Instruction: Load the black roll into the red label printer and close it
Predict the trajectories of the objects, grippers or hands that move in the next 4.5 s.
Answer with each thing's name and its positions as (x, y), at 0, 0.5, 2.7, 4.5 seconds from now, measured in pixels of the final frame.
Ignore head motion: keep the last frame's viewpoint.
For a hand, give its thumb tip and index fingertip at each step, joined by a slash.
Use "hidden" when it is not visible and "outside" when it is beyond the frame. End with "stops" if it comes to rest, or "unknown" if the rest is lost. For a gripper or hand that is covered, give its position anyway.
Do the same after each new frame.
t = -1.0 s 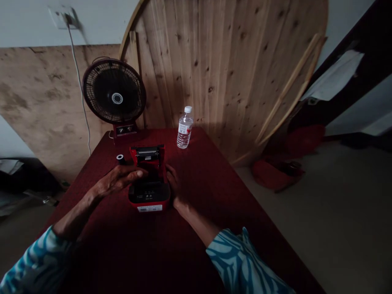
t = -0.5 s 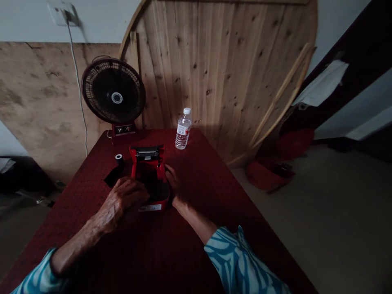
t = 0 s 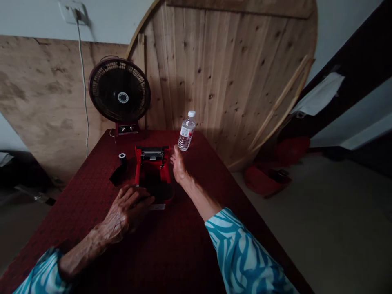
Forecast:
left hand: (145, 206)/(155, 200) (144, 206)/(155, 199) (132, 178)/(134, 175) (152, 173)/(157, 171)

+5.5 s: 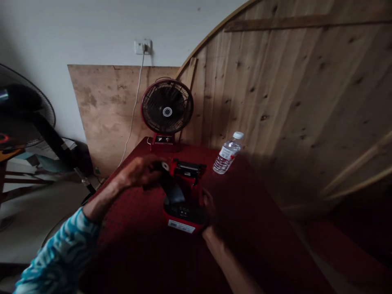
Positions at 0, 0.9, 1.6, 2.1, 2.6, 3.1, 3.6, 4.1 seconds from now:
black roll with white core: (164, 171) hidden hidden (144, 168) stops
black roll with white core: (156, 168) (156, 168) (170, 179) hidden hidden hidden hidden hidden
left hand: (161, 174)/(167, 165) (155, 162)/(154, 160) (167, 183)/(169, 175) (182, 190)/(187, 187) (186, 189)/(189, 188) (182, 204)/(183, 202) (176, 217)/(182, 220) (173, 220)/(183, 221)
right hand: (202, 193)/(199, 188) (204, 194)/(200, 188) (203, 193)/(198, 186) (203, 193)/(199, 186) (203, 193)/(199, 186) (203, 194)/(200, 187) (204, 194)/(200, 187) (211, 166)/(199, 170)

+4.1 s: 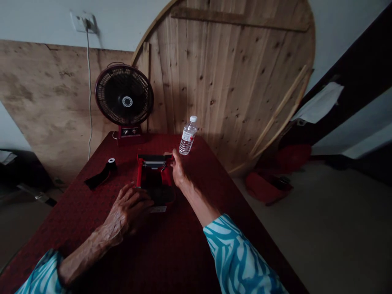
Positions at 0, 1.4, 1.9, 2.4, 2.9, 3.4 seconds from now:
left hand: (146, 206)/(155, 204) (138, 187)/(139, 175) (137, 187)/(139, 173) (137, 188)/(139, 173) (143, 183)/(146, 172) (155, 181)/(158, 182)

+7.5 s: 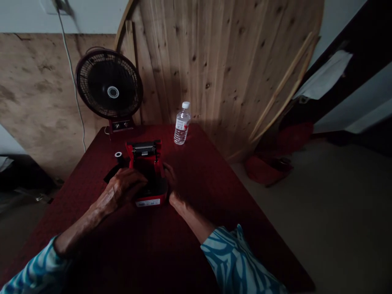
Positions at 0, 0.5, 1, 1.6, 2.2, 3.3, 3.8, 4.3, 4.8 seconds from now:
left hand: (145, 182)/(148, 183) (142, 200)/(148, 194) (139, 202)/(149, 195) (139, 202)/(148, 194) (132, 172)/(133, 166) (130, 185)/(133, 165) (130, 179)/(132, 165) unknown
right hand: (165, 169)/(162, 164) (167, 163)/(164, 159) (165, 138)/(155, 147) (162, 163)/(161, 156) (162, 164)/(161, 156) unknown

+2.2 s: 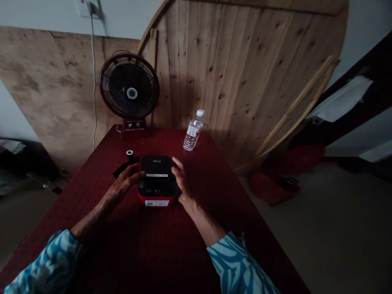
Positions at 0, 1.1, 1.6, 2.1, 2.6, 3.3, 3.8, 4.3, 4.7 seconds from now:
black roll with white core: (130, 157) (130, 157) (130, 157) (130, 157) (130, 157) (130, 157) (130, 157) (131, 158) (160, 168)
left hand: (145, 170)/(144, 164) (141, 183)/(144, 164) (143, 176)/(144, 164) unknown

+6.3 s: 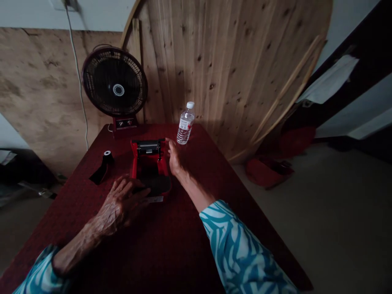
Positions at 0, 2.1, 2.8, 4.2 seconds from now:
right hand: (170, 139)/(163, 140) (168, 166)/(165, 161) stops

